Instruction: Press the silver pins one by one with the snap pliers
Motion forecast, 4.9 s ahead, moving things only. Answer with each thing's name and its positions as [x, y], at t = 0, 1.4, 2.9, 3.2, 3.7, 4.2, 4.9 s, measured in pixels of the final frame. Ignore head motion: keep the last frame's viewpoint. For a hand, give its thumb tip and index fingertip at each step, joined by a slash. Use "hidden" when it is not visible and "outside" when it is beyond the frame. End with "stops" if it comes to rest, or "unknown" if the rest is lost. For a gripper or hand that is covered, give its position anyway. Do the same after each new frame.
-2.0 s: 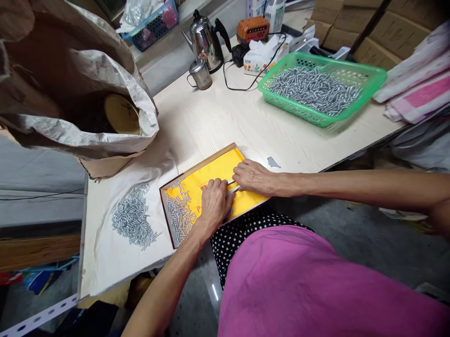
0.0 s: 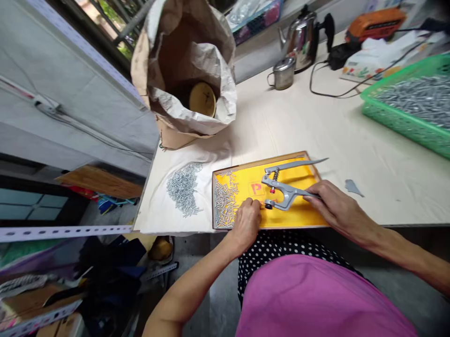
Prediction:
silver snap pliers: [287, 186] [269, 198] [269, 199] [269, 199] [273, 195] [274, 193] [262, 193]
left hand: [255, 210]/[259, 212] [254, 206]/[252, 211] [265, 212]/[258, 220] [264, 213]/[258, 220] [277, 209]/[274, 188] [277, 197]/[275, 195] [263, 201]/[267, 196]
right hand: [308, 199]/[303, 199] [281, 204]/[285, 205] [280, 190]/[279, 182] [286, 208]/[281, 180] [283, 200]/[281, 188] [278, 192]/[280, 192] [276, 173]/[275, 177]

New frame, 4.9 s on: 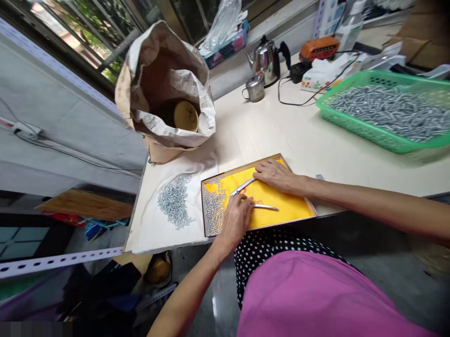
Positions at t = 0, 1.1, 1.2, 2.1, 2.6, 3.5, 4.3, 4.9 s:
left hand: [248, 203]/[252, 198] [222, 214]/[223, 217] [223, 214]/[224, 215] [232, 207]/[234, 206] [237, 204]/[234, 203] [252, 206]/[247, 211] [255, 209]/[246, 218] [254, 211]/[248, 219]
right hand: [258, 176]/[258, 179] [258, 176]/[257, 179] [258, 176]/[257, 179] [261, 196]/[263, 199] [265, 192]/[268, 195] [272, 196]/[271, 200] [274, 199]/[269, 200] [270, 202]/[255, 174]

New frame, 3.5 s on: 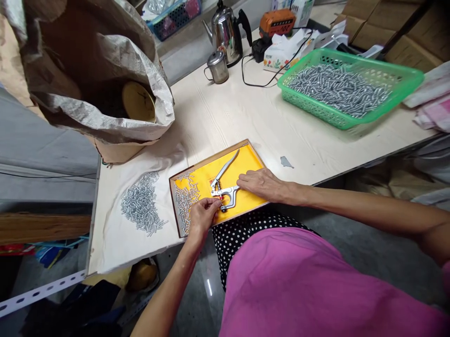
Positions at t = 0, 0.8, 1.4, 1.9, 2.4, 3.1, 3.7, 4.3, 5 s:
silver snap pliers: [226, 186] [227, 185] [226, 188] [227, 189] [234, 183] [229, 183] [210, 182] [223, 189] [223, 190]
left hand: [225, 199]/[221, 204] [228, 201]/[221, 211] [228, 203]/[223, 212] [223, 200]/[221, 204] [239, 192]/[232, 176] [236, 191]/[229, 174] [189, 198]/[192, 198] [152, 201]/[155, 202] [154, 200]/[157, 203]
right hand: [244, 185]/[244, 189] [246, 187]/[242, 189] [243, 190]/[226, 165] [240, 186]/[238, 174] [243, 189]/[240, 175] [240, 190]/[236, 181] [226, 179]/[228, 181] [237, 189]/[240, 190] [239, 185]/[240, 186]

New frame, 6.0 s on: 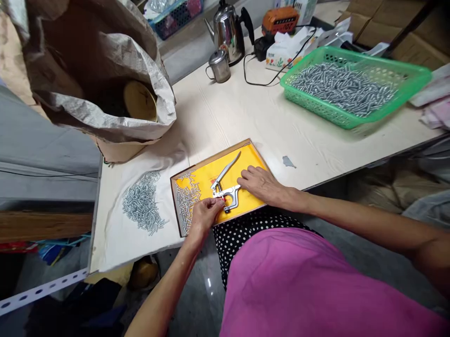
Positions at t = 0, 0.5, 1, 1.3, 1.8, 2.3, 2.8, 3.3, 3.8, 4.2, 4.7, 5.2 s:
silver snap pliers: [226, 185] [227, 186] [228, 190] [228, 190] [228, 192] [235, 185] [233, 186] [215, 178] [201, 189] [178, 212] [185, 264] [179, 275]
yellow-lined shallow box tray: [224, 186] [224, 186] [224, 186] [224, 186] [224, 186] [224, 186] [224, 186] [224, 186] [224, 186] [224, 186] [233, 187] [245, 181]
left hand: [226, 200]/[222, 208] [230, 202]/[221, 212] [233, 205]/[224, 214] [233, 206]/[224, 216] [228, 202]/[222, 205] [240, 191]/[235, 181] [240, 195]/[241, 189] [216, 196]/[221, 190] [197, 182]/[213, 187] [187, 207]/[195, 199] [193, 264]/[206, 242] [190, 280]/[204, 257]
right hand: [243, 184]/[242, 186] [244, 184]/[241, 187] [240, 190]/[228, 170] [237, 190]/[228, 169] [240, 188]/[239, 177] [240, 187]/[240, 181] [242, 185]/[243, 177] [229, 161]/[232, 162] [231, 176]/[232, 176] [210, 178]/[214, 175] [210, 161]/[212, 162] [229, 147]/[239, 148]

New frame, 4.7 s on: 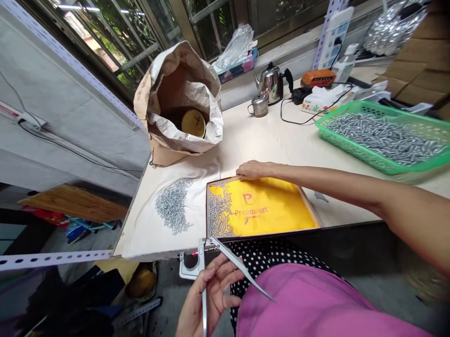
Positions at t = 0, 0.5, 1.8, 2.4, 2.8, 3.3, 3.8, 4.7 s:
silver snap pliers: [210, 264] [206, 271] [204, 258] [221, 241] [232, 202] [246, 194] [241, 209] [239, 207]
yellow-lined shallow box tray: [260, 206] [275, 201] [261, 201] [261, 199] [261, 199] [263, 202] [263, 201] [259, 201]
left hand: [217, 266]/[230, 250] [215, 279]/[229, 262] [212, 261]/[229, 248] [231, 239]/[240, 232] [239, 196]/[246, 192] [215, 218]/[211, 209] [215, 216]/[218, 209] [208, 194]/[210, 191]
right hand: [242, 178]/[242, 180] [264, 168]/[272, 171] [275, 232]/[276, 215] [263, 235]/[261, 230] [250, 216]/[247, 200] [263, 185]/[258, 185] [251, 196]/[250, 200] [252, 187]/[246, 188]

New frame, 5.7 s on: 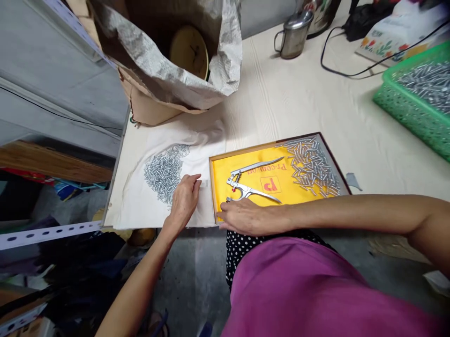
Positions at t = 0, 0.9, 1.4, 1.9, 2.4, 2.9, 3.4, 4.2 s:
silver snap pliers: [247, 184] [247, 184] [247, 184] [247, 184] [246, 183] [242, 183] [254, 176] [250, 178]
left hand: [199, 182]/[202, 177] [206, 157]/[212, 157] [206, 158]/[211, 157] [206, 158]/[210, 158] [207, 173]/[203, 174] [231, 198]/[224, 193] [251, 205]/[241, 197] [258, 200]/[249, 202]
right hand: [222, 227]/[225, 222] [221, 220]/[220, 220] [220, 231]/[219, 221] [228, 223]/[228, 228] [275, 175]/[271, 179] [253, 188]/[257, 179] [272, 182]/[273, 185] [251, 195]/[245, 196]

